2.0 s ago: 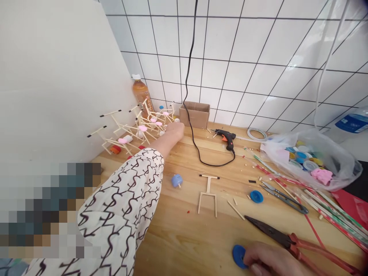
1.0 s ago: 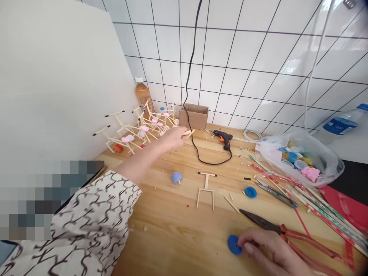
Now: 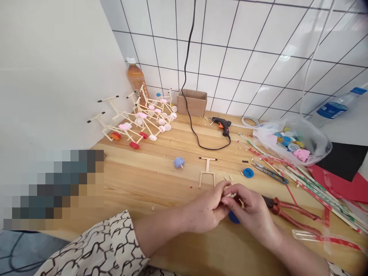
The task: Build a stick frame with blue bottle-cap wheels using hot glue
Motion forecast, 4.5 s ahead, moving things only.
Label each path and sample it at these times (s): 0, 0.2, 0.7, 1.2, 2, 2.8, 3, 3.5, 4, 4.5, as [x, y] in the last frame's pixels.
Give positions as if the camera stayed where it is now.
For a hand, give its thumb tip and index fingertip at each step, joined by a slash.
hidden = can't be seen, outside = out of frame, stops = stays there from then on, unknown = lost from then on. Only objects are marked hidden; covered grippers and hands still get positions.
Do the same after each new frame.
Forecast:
bunch of long wooden sticks: [229, 196] [229, 198] [228, 201] [227, 205] [228, 198] [226, 211] [232, 204] [222, 188] [174, 168] [167, 165]
left hand: [233, 208]/[239, 190] [234, 207]/[240, 204] [226, 205]/[235, 211] [220, 206]/[229, 212] [222, 201]/[232, 205] [221, 212]/[233, 211] [224, 206]/[231, 205] [206, 189]/[209, 193] [162, 169]/[166, 176] [155, 166]/[159, 171]
right hand: [224, 197]/[224, 199] [228, 201]/[228, 204] [222, 202]/[225, 205] [224, 203]/[223, 204] [226, 198]/[223, 199] [226, 211]/[222, 215] [229, 204]/[227, 205] [236, 193]/[233, 187] [249, 175]/[248, 179] [254, 173]/[254, 177]

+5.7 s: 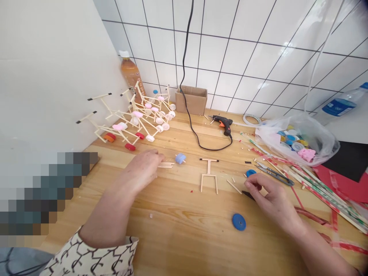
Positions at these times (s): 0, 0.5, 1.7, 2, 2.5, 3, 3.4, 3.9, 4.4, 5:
short wooden stick pieces: [208, 120] [208, 120] [208, 120] [206, 119] [203, 117] [211, 120] [261, 169] hidden hidden [265, 183]
left hand: [153, 166]/[161, 166] [162, 155]/[168, 155] [169, 159]/[173, 162] [169, 159]/[173, 163] [170, 159]/[173, 163] [172, 158]/[174, 161] [192, 174]/[190, 181] [196, 181]/[193, 187] [201, 187]/[201, 191] [198, 187]/[200, 192]
right hand: [248, 183]/[248, 189] [219, 131]/[218, 132] [206, 112]/[208, 114] [203, 114]/[206, 115] [201, 113]/[205, 116] [212, 120]/[215, 123] [260, 170]/[264, 175] [264, 178]/[267, 183] [240, 187]/[237, 189] [223, 190]/[218, 193]

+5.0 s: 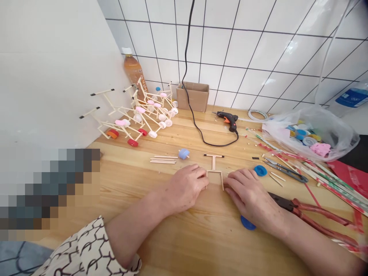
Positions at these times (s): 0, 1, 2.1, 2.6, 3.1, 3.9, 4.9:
light blue bottle-cap wheel with axle: [183, 154] [215, 193] [218, 190] stops
left hand: [203, 183]/[205, 189] [218, 197]/[219, 187] [212, 176]/[210, 174] [203, 169]/[204, 172] [205, 170]/[205, 173] [204, 170]/[206, 173] [209, 165]/[209, 172]
right hand: [229, 186]/[224, 189] [223, 176]/[228, 183] [224, 174]/[225, 180] [227, 171]/[226, 176] [223, 172]/[224, 175] [221, 172]/[220, 174] [221, 169]/[220, 172]

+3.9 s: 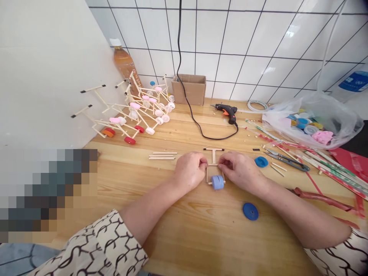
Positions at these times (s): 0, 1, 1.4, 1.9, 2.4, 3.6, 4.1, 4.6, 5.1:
wooden fork frame with black-tipped handlebar: [214, 163] [216, 161] [213, 155] [215, 156] [215, 160] stops
left hand: [204, 164]/[207, 167] [210, 159]/[210, 166] [210, 156]/[209, 161] [210, 157]/[210, 162] [211, 161]/[209, 169] stops
right hand: [222, 165]/[220, 168] [221, 162]/[220, 166] [227, 151]/[223, 152] [222, 157]/[221, 161] [223, 160]/[225, 166] [228, 164]/[227, 170] [230, 161]/[227, 168] [227, 163]/[226, 168] [226, 161]/[222, 162]

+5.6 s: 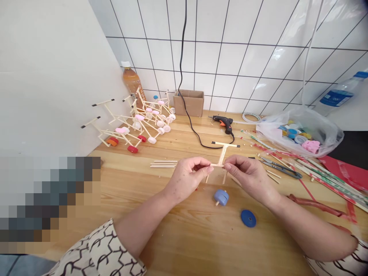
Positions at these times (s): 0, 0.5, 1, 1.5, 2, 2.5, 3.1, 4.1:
wooden fork frame with black-tipped handlebar: [220, 164] [220, 164] [217, 164] [217, 164] [233, 154] [233, 158] [231, 168] [225, 171]
light blue bottle-cap wheel with axle: [221, 197] [221, 197] [221, 197] [221, 197] [221, 197] [220, 193] [222, 189] [220, 186]
left hand: [214, 168]/[213, 169] [214, 168]/[214, 164] [212, 164]/[211, 167] [212, 163]/[211, 166] [214, 169]/[215, 169] [223, 202]/[221, 193] [218, 196]/[220, 175] [215, 179]/[213, 184]
right hand: [224, 164]/[225, 172] [225, 164]/[227, 173] [226, 163]/[222, 171] [222, 169]/[222, 174] [234, 157]/[233, 162] [234, 161]/[234, 165] [232, 171]/[232, 174] [228, 180]/[226, 178]

